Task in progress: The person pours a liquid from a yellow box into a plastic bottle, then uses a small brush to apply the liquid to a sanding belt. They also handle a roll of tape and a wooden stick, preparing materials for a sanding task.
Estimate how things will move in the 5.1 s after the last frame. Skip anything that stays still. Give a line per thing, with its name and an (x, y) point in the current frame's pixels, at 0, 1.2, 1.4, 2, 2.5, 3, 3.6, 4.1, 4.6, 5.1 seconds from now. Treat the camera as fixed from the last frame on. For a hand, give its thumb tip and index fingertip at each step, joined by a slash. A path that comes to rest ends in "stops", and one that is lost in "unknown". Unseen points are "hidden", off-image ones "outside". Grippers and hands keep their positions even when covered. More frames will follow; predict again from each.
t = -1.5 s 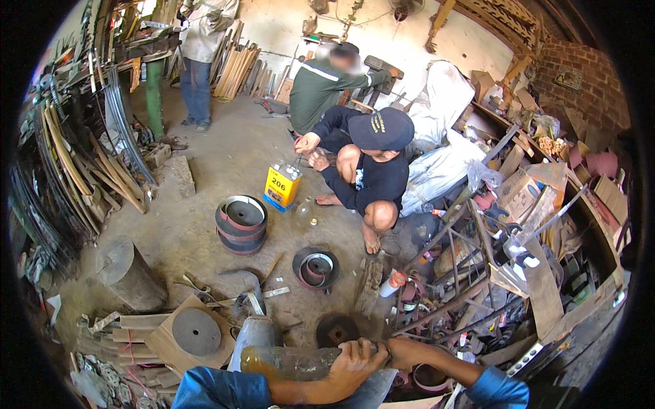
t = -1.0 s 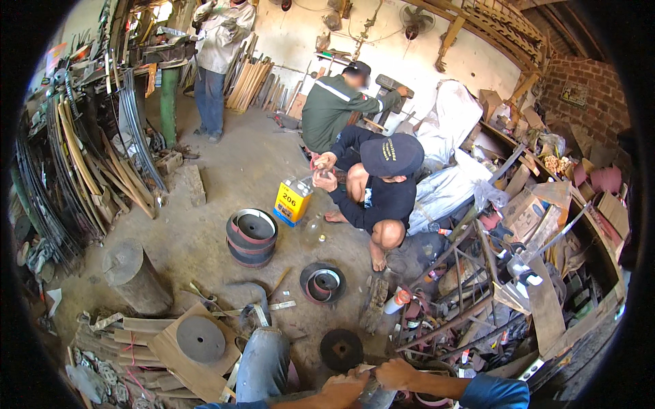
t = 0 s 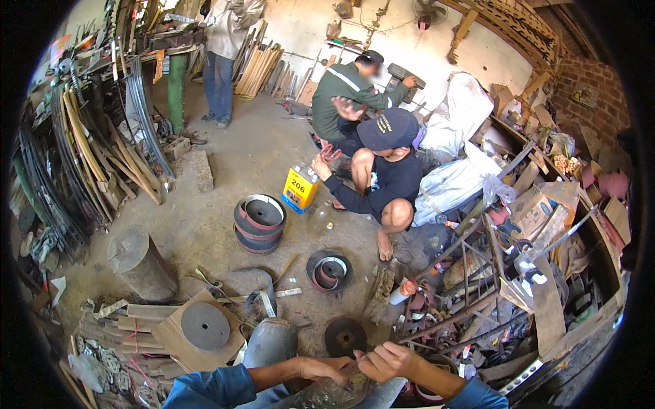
clear plastic bottle with blue neck ring: (333, 392) (371, 403) (363, 367) (374, 341) (366, 342) (361, 337) (366, 335) (348, 387) (317, 367) (339, 345)
blue bottle cap: hidden hidden (446, 381) (388, 359) (388, 350) (389, 341) (405, 355) (419, 367) hidden hidden
left hand: (346, 384)/(358, 378) outside/(447, 405) (423, 376)/(421, 350) (383, 350)/(387, 329) (368, 354)/(379, 319) (367, 345)/(372, 316) (360, 356)/(372, 324) (347, 394)/(378, 362) (310, 363)/(326, 325) (351, 352)/(340, 317)
right hand: (362, 357)/(371, 361) (453, 387)/(461, 390) (443, 364)/(447, 368) (402, 361)/(424, 344) (375, 347)/(391, 335) (379, 339)/(388, 332) (361, 374)/(363, 366) (417, 351)/(409, 353) (401, 355)/(403, 345) (356, 339)/(370, 327)

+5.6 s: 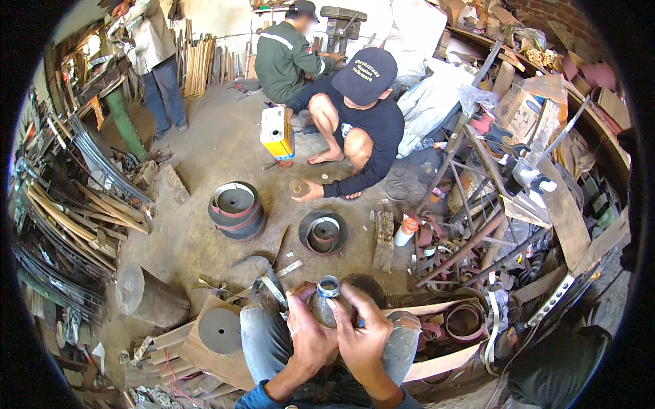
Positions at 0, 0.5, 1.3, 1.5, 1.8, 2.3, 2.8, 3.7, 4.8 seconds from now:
clear plastic bottle with blue neck ring: (325, 309) (330, 320) (332, 313) (330, 326) (331, 331) (328, 362) (317, 366) (337, 359) (315, 375)
blue bottle cap: hidden (371, 323) (385, 382) (388, 397) (405, 366) (382, 336) (372, 334) hidden hidden
left hand: (343, 307)/(308, 287) (352, 321)/(310, 297) (350, 305)/(316, 284) (348, 323)/(322, 290) (346, 348)/(336, 310) (313, 352)/(338, 303) (311, 333)/(336, 324) (342, 354)/(331, 309) (318, 337)/(327, 332)
right hand: (339, 303)/(349, 289) (338, 313)/(344, 306) (269, 382)/(269, 370) (362, 408)/(359, 404) (400, 378)/(398, 375) (359, 334)/(360, 309) (342, 327)/(343, 316) (366, 332)/(367, 330) (338, 335)/(337, 323)

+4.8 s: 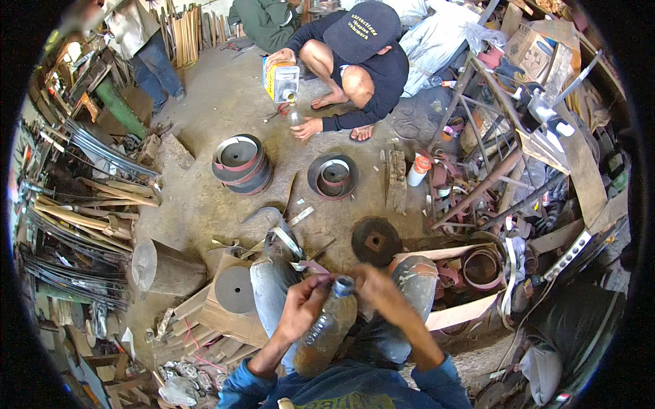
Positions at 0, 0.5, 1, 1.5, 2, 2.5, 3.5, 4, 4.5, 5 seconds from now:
clear plastic bottle with blue neck ring: (325, 329) (318, 341) (355, 325) (360, 327) (360, 328) (347, 348) (334, 309) (338, 311) (340, 314) (347, 318)
blue bottle cap: hidden hidden hidden hidden hidden hidden (368, 282) (371, 281) (375, 287) (379, 293)
left hand: (326, 287)/(336, 280) (304, 322)/(315, 312) (249, 380)/(250, 375) (349, 311)/(353, 295) (358, 304)/(359, 290) (348, 304)/(340, 309) (316, 265)/(319, 254) (317, 266)/(327, 259) (347, 309)/(342, 264) (351, 324)/(349, 269)
right hand: (348, 283)/(347, 270) (323, 325)/(329, 311) (387, 307)/(368, 289) (377, 312)/(383, 280) (365, 317)/(376, 289) (350, 365)/(352, 336) (340, 277)/(344, 267) (345, 270)/(347, 264) (348, 287)/(351, 276) (357, 291)/(365, 279)

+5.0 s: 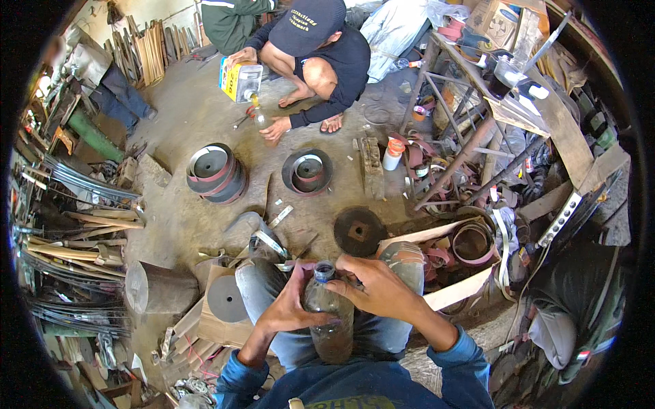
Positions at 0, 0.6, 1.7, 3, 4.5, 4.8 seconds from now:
clear plastic bottle with blue neck ring: (330, 314) (327, 317) hidden (387, 142) (361, 154) (361, 154)
blue bottle cap: (358, 285) (365, 287) hidden hidden (383, 151) (335, 188)
left hand: (336, 320)/(325, 264) (330, 321)/(325, 275) (329, 298)/(331, 291) (248, 338)/(231, 322) (213, 272)/(212, 261) (313, 219)/(312, 187)
right hand: (334, 286)/(342, 272) (340, 284)/(343, 276) (339, 314)/(346, 287) (402, 120)/(410, 112) (394, 141)/(379, 139) (333, 205)/(354, 160)

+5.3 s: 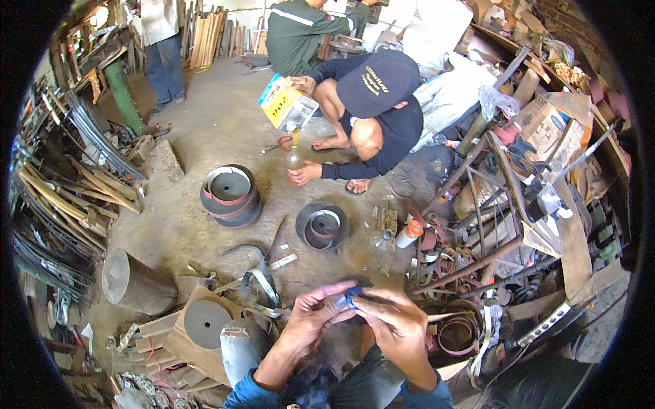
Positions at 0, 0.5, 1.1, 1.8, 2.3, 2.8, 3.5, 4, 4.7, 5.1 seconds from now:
clear plastic bottle with blue neck ring: (385, 231) (385, 231) (385, 231) (385, 231) (385, 231) (385, 231) (385, 231) (385, 231) (385, 231) (374, 251)
blue bottle cap: (352, 297) (367, 317) (357, 345) (339, 388) (329, 363) (340, 352) (449, 296) (533, 239) hidden hidden
left hand: (341, 302)/(353, 284) (367, 330)/(368, 310) (358, 355)/(359, 336) (340, 395)/(348, 377) (316, 357)/(333, 357) (325, 351)/(336, 342) (339, 362)/(348, 351) (319, 355)/(332, 347) (268, 323)/(270, 319) (281, 328)/(285, 302)
right hand: (361, 314)/(359, 297) (374, 329)/(381, 323) (372, 350)/(377, 348) (368, 353)/(364, 347) (414, 322)/(410, 325) (354, 356)/(351, 337) (450, 309)/(457, 307) (531, 237)/(538, 240) (386, 243)/(394, 224) (371, 251)/(378, 240)

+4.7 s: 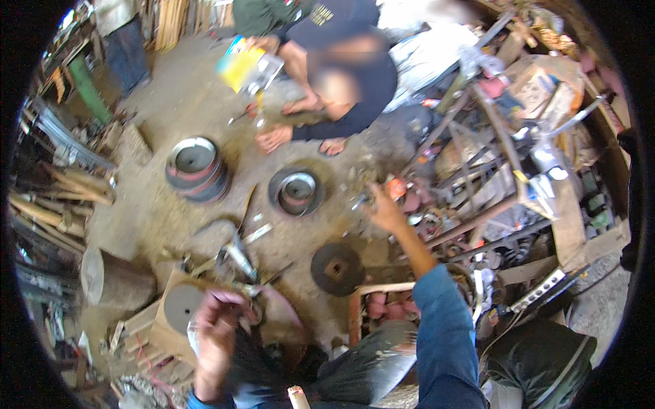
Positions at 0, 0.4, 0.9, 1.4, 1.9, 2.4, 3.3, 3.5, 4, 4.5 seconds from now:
clear plastic bottle with blue neck ring: (359, 192) (351, 214) (293, 253) (279, 257) (272, 262) (270, 249) (277, 243) stops
long reddish sanding belt strip: (281, 312) (281, 312) (271, 308) (161, 215) (221, 271) (215, 267) (230, 261) stops
cigarette: (298, 398) (298, 398) (298, 398) (298, 398) (298, 398) (298, 398) hidden hidden (177, 270) (241, 278)
left hand: (233, 307)/(235, 302) (261, 306)/(262, 278) (242, 298)/(252, 287) (159, 275)/(152, 259) (240, 327)/(235, 315) (215, 326)/(218, 321) outside/(285, 408) outside (206, 297)/(193, 277) (244, 298)/(242, 275)
right hand: (364, 205)/(371, 183) (347, 215)/(355, 202) (308, 253)/(306, 238) (285, 254)/(285, 239) (281, 260)/(281, 244) (276, 254)/(276, 233) (319, 283)/(315, 276) (314, 314)/(314, 313) (314, 266)/(311, 259) (321, 259)/(316, 249)

